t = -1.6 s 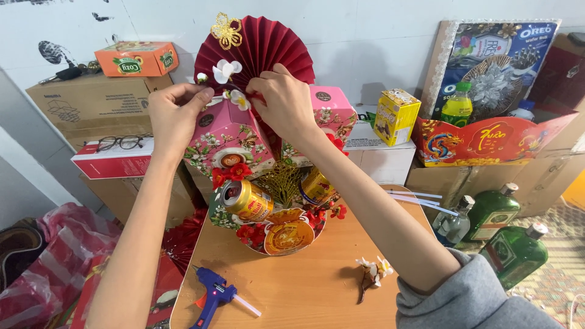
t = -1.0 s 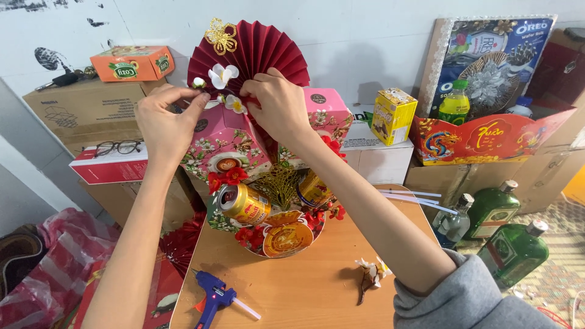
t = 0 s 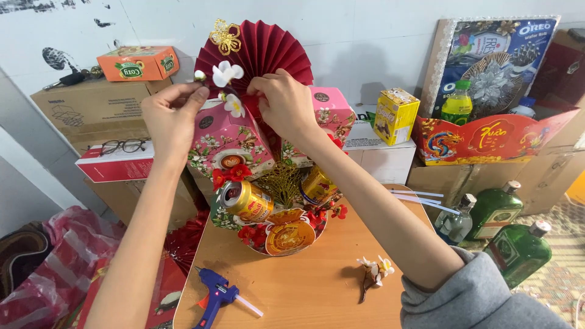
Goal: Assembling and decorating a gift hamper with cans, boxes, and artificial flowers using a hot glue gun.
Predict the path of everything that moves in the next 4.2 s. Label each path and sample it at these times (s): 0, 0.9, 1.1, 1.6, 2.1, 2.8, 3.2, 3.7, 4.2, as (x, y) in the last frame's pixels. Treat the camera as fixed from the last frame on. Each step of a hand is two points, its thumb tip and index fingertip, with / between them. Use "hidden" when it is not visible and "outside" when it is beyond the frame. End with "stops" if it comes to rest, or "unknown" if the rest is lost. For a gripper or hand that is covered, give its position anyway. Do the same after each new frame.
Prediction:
left hand: (207, 89)/(204, 86) (211, 95)/(207, 93) (210, 97)/(204, 94) (207, 103)/(204, 98) (213, 103)/(205, 98) (212, 102)/(205, 98) stops
right hand: (263, 101)/(256, 97) (251, 101)/(252, 98) stops

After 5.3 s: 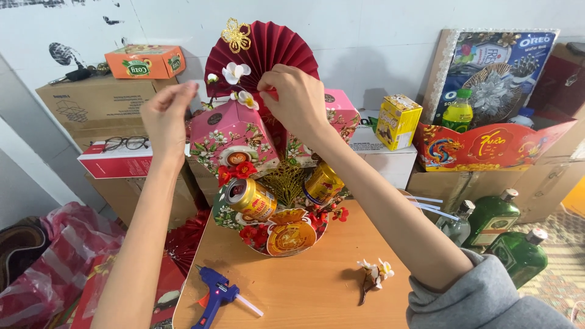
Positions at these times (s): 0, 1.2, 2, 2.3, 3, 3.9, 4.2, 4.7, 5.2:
white and yellow flower sprig with brown stem: (373, 275) (373, 275) (373, 275) (373, 275) (373, 275) (376, 272) (373, 269) (370, 264) (364, 261)
left hand: (196, 82)/(198, 86) (170, 76)/(178, 80) (253, 199)/(260, 202) (366, 256)/(347, 257) (354, 274)/(345, 277) (372, 290)/(364, 282) (372, 287)/(362, 285) (364, 278)/(355, 282) (357, 277)/(354, 278)
right hand: (265, 96)/(265, 94) (302, 115)/(309, 117) (366, 192)/(361, 199) (363, 241)/(351, 239) (495, 258)/(508, 275) (390, 263)/(391, 264) (413, 258)/(409, 259) (487, 265)/(484, 274) (398, 279)/(397, 274)

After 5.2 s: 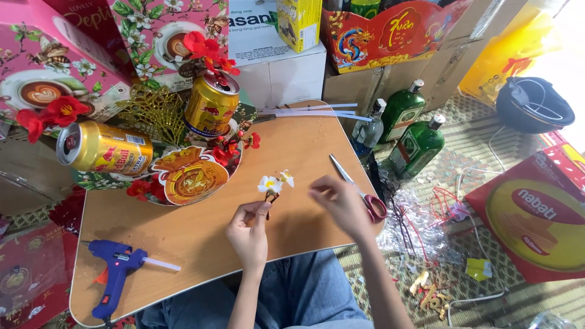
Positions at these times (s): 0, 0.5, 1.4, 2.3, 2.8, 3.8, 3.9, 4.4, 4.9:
white and yellow flower sprig with brown stem: (273, 187) (269, 190) (273, 196) (301, 199) (288, 210) (276, 189) (275, 190) (279, 184) (269, 196)
left hand: (268, 206)/(267, 207) (260, 205)/(264, 209) (218, 185)/(229, 183) (223, 192)/(248, 199) (288, 210)/(287, 207) (276, 208)/(281, 200) (266, 207)/(272, 211) (229, 198)/(236, 212) (256, 197)/(259, 202)
right hand: (312, 196)/(312, 191) (272, 200)/(273, 204) (280, 202)/(277, 206) (301, 214)/(301, 210) (290, 222)/(288, 225) (281, 198)/(277, 205) (282, 198)/(279, 203) (285, 193)/(285, 196) (268, 209)/(273, 212)

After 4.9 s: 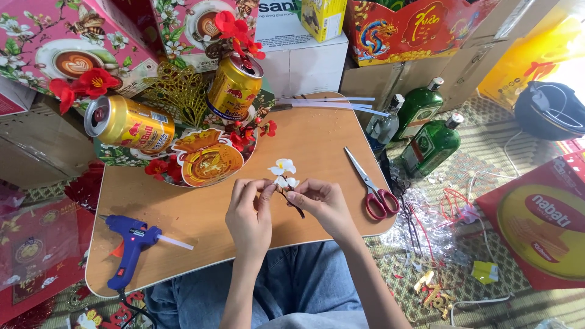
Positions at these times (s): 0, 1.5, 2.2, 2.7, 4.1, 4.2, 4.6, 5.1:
left hand: (273, 182)/(275, 187) (242, 180)/(246, 189) (270, 184)/(272, 186) (280, 188)/(276, 191) (283, 187)/(284, 192) (283, 188)/(285, 192) (278, 187)/(285, 193) (284, 188)/(285, 193)
right hand: (283, 195)/(287, 199) (297, 186)/(301, 195) (299, 185)/(301, 196) (303, 183)/(303, 194) (289, 190)/(286, 192) stops

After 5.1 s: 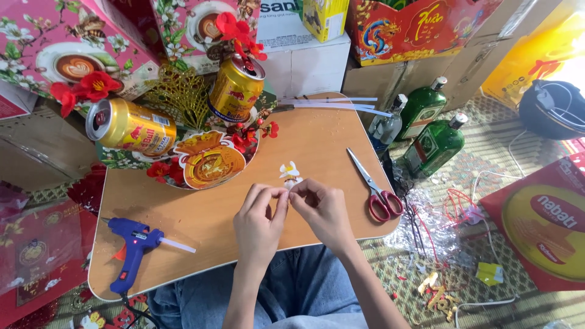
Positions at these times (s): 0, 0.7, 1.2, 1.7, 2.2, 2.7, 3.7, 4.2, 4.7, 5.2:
white and yellow flower sprig with brown stem: (291, 179) (286, 184) (287, 194) (293, 207) (293, 208) (286, 183) (282, 193) (278, 182) (273, 191) (279, 185)
left hand: (287, 193)/(287, 198) (279, 194)/(284, 201) (287, 193)/(284, 204) (295, 199)/(291, 203) (296, 200)/(295, 202) (287, 200)/(288, 195) (269, 196)/(273, 187) (280, 201)/(279, 190) (278, 209)/(276, 201) (279, 204)/(279, 194)
right hand: (291, 197)/(290, 198) (294, 198)/(293, 200) (297, 202)/(295, 188) (298, 202)/(296, 201) (298, 209)/(299, 215) (303, 198)/(299, 195) (292, 200)/(291, 205) (292, 196)/(286, 198) (284, 207)/(285, 205) (293, 199)/(290, 198)

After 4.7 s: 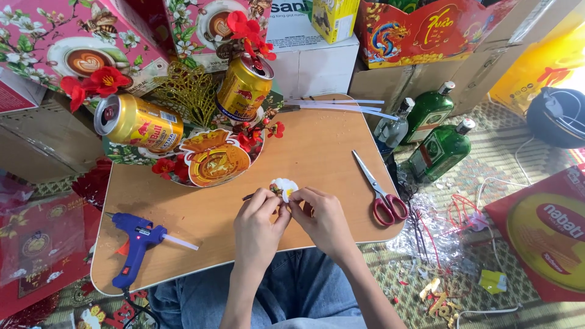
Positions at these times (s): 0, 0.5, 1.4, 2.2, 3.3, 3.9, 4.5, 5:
white and yellow flower sprig with brown stem: (281, 191) (286, 185) (295, 189) (297, 177) (287, 180) (291, 182) (278, 184) outside
left hand: (285, 210)/(283, 201) (286, 205)/(287, 194) (268, 195)/(269, 209) (279, 195)/(283, 210) (283, 194)/(282, 192) (282, 202)/(280, 188) (271, 192)/(268, 184) (207, 187)/(222, 180)
right hand: (291, 208)/(292, 205) (300, 200)/(297, 199) (309, 198)/(309, 202) (307, 194)/(304, 193) (298, 199)/(296, 198) (294, 204)/(291, 203) (279, 189)/(283, 184) outside

